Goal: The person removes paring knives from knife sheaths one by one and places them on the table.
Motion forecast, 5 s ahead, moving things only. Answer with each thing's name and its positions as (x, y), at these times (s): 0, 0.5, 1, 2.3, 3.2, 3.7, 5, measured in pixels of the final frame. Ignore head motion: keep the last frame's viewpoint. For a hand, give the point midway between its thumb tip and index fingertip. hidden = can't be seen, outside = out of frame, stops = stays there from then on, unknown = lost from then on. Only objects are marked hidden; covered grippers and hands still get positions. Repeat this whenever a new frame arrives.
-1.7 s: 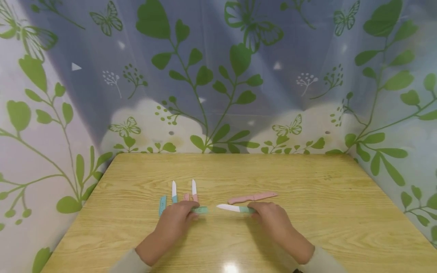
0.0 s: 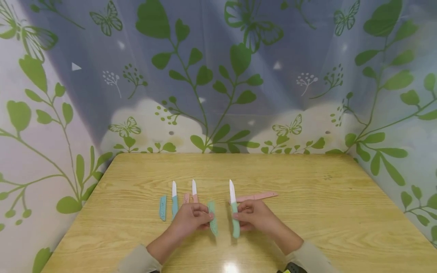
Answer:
green-handled paring knife: (234, 209) (233, 209) (223, 191) (214, 197) stops
green knife sheath: (213, 218) (213, 218) (208, 198) (205, 204) hidden hidden (204, 198)
left hand: (213, 210) (212, 209) (207, 191) (204, 193) (209, 192) (226, 192) (235, 200)
right hand: (234, 211) (231, 209) (222, 194) (216, 198) (220, 193) (240, 190) (260, 194)

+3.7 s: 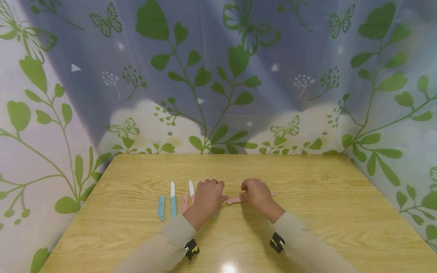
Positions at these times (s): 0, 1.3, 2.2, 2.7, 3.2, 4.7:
pink-handled paring knife: (243, 199) (249, 198) (225, 210) stops
pink knife sheath: (268, 195) (260, 197) (241, 209) (240, 210) (241, 210) (243, 207)
left hand: (224, 193) (234, 200) (213, 208) stops
right hand: (238, 190) (258, 194) (244, 206) (242, 206) (241, 206) (242, 202)

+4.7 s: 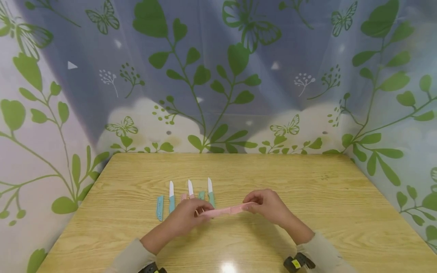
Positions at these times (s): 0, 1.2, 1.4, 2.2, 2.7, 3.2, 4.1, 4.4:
pink-handled paring knife: (225, 212) (226, 218) (225, 218) (220, 224) (214, 215) (211, 210) (214, 212) (221, 209)
pink knife sheath: (242, 207) (230, 196) (230, 195) (219, 201) (211, 191) (207, 186) (206, 189) (199, 200)
left hand: (214, 210) (225, 224) (226, 224) (224, 211) (218, 202) (214, 194) (213, 193) (204, 195)
right hand: (242, 202) (228, 187) (228, 186) (218, 192) (227, 184) (219, 211) (215, 219) (228, 209)

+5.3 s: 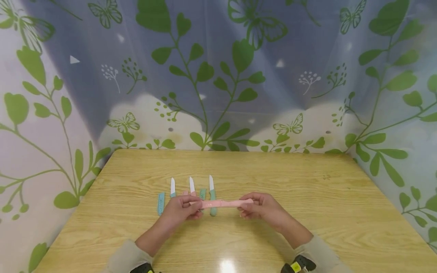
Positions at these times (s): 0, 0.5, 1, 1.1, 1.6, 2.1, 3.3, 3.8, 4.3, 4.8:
pink-handled paring knife: (227, 204) (228, 208) (228, 208) (228, 208) (228, 209) (226, 208) (231, 211) (237, 212) (244, 209) (244, 208)
pink knife sheath: (205, 204) (205, 209) (207, 210) (208, 210) (210, 211) (209, 210) (209, 212) (207, 213) (202, 211) (209, 212)
left hand: (204, 200) (203, 205) (207, 196) (211, 202) (215, 209) (214, 208) (213, 209) (212, 209) (207, 209) (212, 207)
right hand: (240, 200) (241, 204) (242, 205) (242, 205) (241, 205) (235, 201) (236, 209) (241, 209) (248, 207) (247, 205)

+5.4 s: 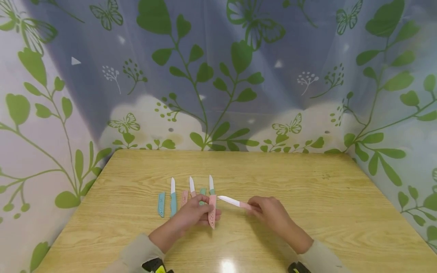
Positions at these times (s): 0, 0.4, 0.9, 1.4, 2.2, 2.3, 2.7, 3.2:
pink-handled paring knife: (244, 206) (245, 203) (244, 198) (242, 198) (234, 191) stops
pink knife sheath: (212, 211) (217, 208) (218, 207) (220, 204) (225, 196) (226, 197) (226, 198) (227, 201)
left hand: (213, 200) (216, 201) (218, 199) (220, 196) (224, 186) (225, 187) stops
right hand: (247, 205) (246, 203) (242, 199) (240, 197) (233, 191) stops

